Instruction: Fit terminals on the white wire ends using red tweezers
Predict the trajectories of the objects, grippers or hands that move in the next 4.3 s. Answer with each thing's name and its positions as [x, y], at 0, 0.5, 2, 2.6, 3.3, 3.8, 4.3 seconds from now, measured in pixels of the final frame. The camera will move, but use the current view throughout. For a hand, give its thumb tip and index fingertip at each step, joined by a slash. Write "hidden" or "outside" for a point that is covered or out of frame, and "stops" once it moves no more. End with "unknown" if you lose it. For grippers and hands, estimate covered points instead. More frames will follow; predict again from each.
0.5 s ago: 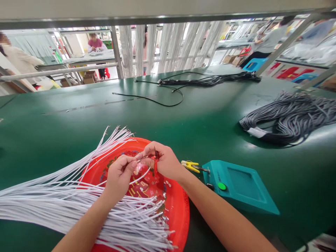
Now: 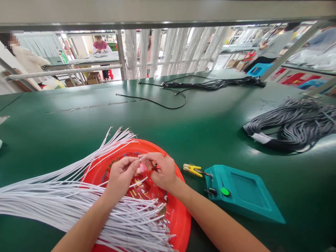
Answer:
red-handled snips (tweezers): [154, 167] [152, 165] [150, 169] [154, 164] [152, 168] [149, 168] [146, 174]
right hand: [147, 164]/[143, 160] [143, 160]/[142, 157] [145, 165]/[140, 162] [142, 162]/[142, 153] [143, 161]/[143, 158] [137, 166]/[140, 159] [136, 170]/[140, 168]

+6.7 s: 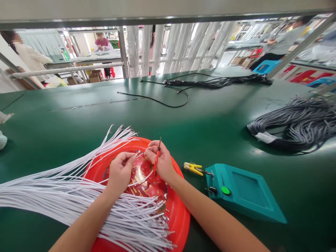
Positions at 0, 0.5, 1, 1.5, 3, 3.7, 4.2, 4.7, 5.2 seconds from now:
red-handled snips (tweezers): [157, 156] [153, 161] [153, 161] [154, 157] hidden [142, 173] [142, 176] [148, 165] [143, 174]
white wire: [135, 155] [137, 156] [139, 158] [138, 156] [128, 164] [134, 161] stops
left hand: [136, 157]/[136, 158] [138, 157]/[137, 157] [139, 159]/[137, 169] [140, 158]/[138, 159] [134, 161]/[137, 165] [134, 163]/[133, 162] stops

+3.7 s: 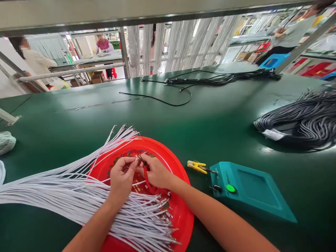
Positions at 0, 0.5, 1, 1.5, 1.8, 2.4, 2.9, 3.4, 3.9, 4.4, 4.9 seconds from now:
red-handled snips (tweezers): [145, 171] [145, 174] [151, 164] [146, 172] [145, 173] [156, 158] [154, 162] [151, 165] [151, 167] [150, 164] [152, 162]
right hand: [139, 168]/[141, 168] [141, 169]/[142, 169] [146, 157]/[146, 155] [138, 169]/[142, 168] [140, 170]/[142, 169] [148, 151]/[149, 148] [142, 157]/[146, 149] [142, 160]/[143, 153] stops

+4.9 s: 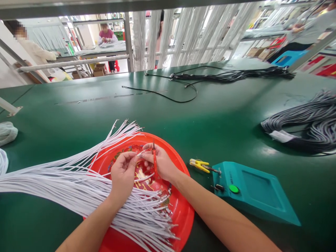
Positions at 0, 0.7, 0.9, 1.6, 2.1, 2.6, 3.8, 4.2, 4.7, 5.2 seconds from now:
red-handled snips (tweezers): [154, 159] [149, 163] [146, 166] [149, 167] [147, 168] [147, 170] [156, 160] [153, 163] [156, 157] [153, 161]
left hand: [138, 157]/[136, 156] [137, 156]/[134, 152] [138, 157]/[137, 154] [139, 157]/[138, 155] [142, 159]/[141, 159] [142, 161]/[141, 161] [138, 156]/[136, 155] stops
right hand: [143, 155]/[145, 150] [144, 159]/[141, 150] [143, 161]/[140, 156] [139, 164]/[141, 162] [140, 165]/[143, 165] [141, 166]/[141, 164] [148, 151]/[150, 147] [146, 158]/[143, 154] [143, 158]/[146, 151] [143, 155]/[146, 149]

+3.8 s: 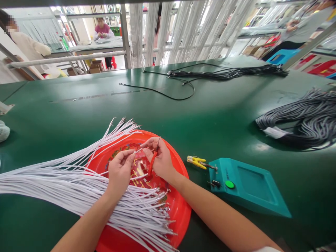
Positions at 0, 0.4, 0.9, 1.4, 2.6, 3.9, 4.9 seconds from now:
red-handled snips (tweezers): [154, 157] [150, 161] [153, 155] [150, 158] [164, 144] [160, 153] [156, 151]
white wire: [135, 152] [135, 155] [137, 155] [135, 153] [126, 134] hidden hidden
white wire: [142, 176] [142, 176] [142, 176] [142, 176] [142, 176] [144, 148] [140, 150]
left hand: [135, 154]/[134, 153] [137, 155]/[134, 153] [135, 156]/[135, 155] [136, 155]/[133, 153] [127, 137]/[127, 135] [136, 150]/[138, 150] [141, 152]/[140, 155]
right hand: [145, 149]/[147, 145] [143, 156]/[141, 152] [140, 156]/[143, 149] [140, 153]/[143, 147] [158, 133]/[163, 132] [148, 147]/[151, 143] [144, 147]/[149, 145]

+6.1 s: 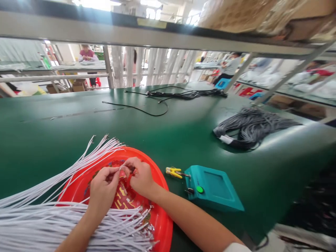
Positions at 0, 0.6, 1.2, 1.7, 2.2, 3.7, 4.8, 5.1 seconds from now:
red-handled snips (tweezers): [130, 176] [132, 172] [139, 167] [133, 169] [138, 166] [135, 168] [135, 171] [132, 172]
right hand: [128, 170]/[125, 167] [126, 177]/[121, 177] [127, 164]/[131, 157] [129, 171]/[127, 169] [126, 170]/[130, 163] [123, 168]/[128, 162] [124, 167]/[127, 160] [127, 171]/[124, 162]

